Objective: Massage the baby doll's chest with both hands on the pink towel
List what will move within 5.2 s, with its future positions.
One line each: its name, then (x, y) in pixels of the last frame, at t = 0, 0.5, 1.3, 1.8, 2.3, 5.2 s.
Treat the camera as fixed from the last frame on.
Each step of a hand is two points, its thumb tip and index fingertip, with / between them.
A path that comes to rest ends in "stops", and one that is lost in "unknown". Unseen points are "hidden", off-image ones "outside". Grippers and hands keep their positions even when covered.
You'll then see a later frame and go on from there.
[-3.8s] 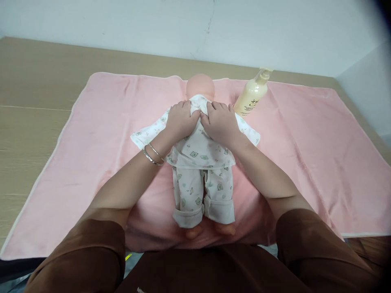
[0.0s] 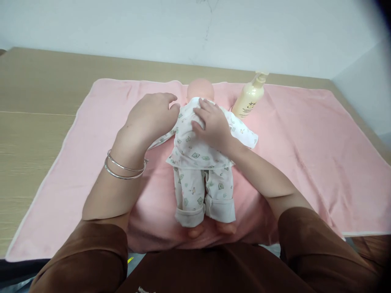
right hand: (194, 121)/(191, 110) (204, 129)/(198, 117) (286, 66)/(270, 73) (261, 76)/(249, 76) (256, 63)/(251, 77) (173, 252)/(174, 149)

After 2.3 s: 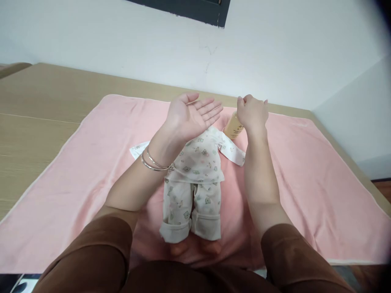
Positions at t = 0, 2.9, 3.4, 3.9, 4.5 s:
left hand: (200, 96)/(209, 95) (139, 119)/(184, 72) unknown
right hand: (242, 96)/(240, 105) (149, 257)/(164, 163) unknown

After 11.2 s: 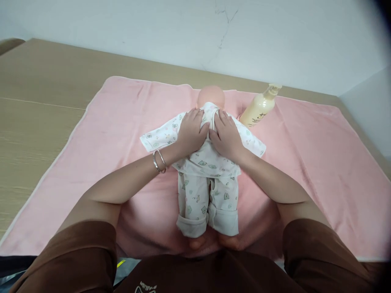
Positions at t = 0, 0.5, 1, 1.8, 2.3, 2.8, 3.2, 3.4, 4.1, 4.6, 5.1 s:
right hand: (212, 128)/(214, 112) (212, 127)/(215, 114) (211, 126)/(213, 115) (211, 123)/(213, 112) (212, 130)/(211, 121) (214, 126)/(218, 113) (214, 121)/(217, 112) (210, 128)/(208, 113) (210, 133)/(204, 119) (211, 133)/(202, 122) (210, 133)/(203, 123)

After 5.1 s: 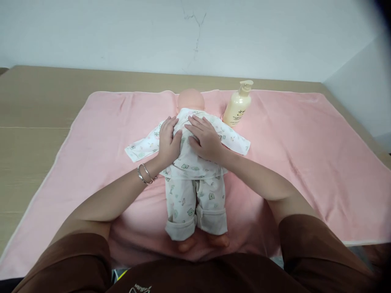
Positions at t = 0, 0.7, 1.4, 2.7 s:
right hand: (190, 137)/(182, 128) (209, 116)/(205, 89) (229, 77)/(231, 81) (136, 237)/(121, 157)

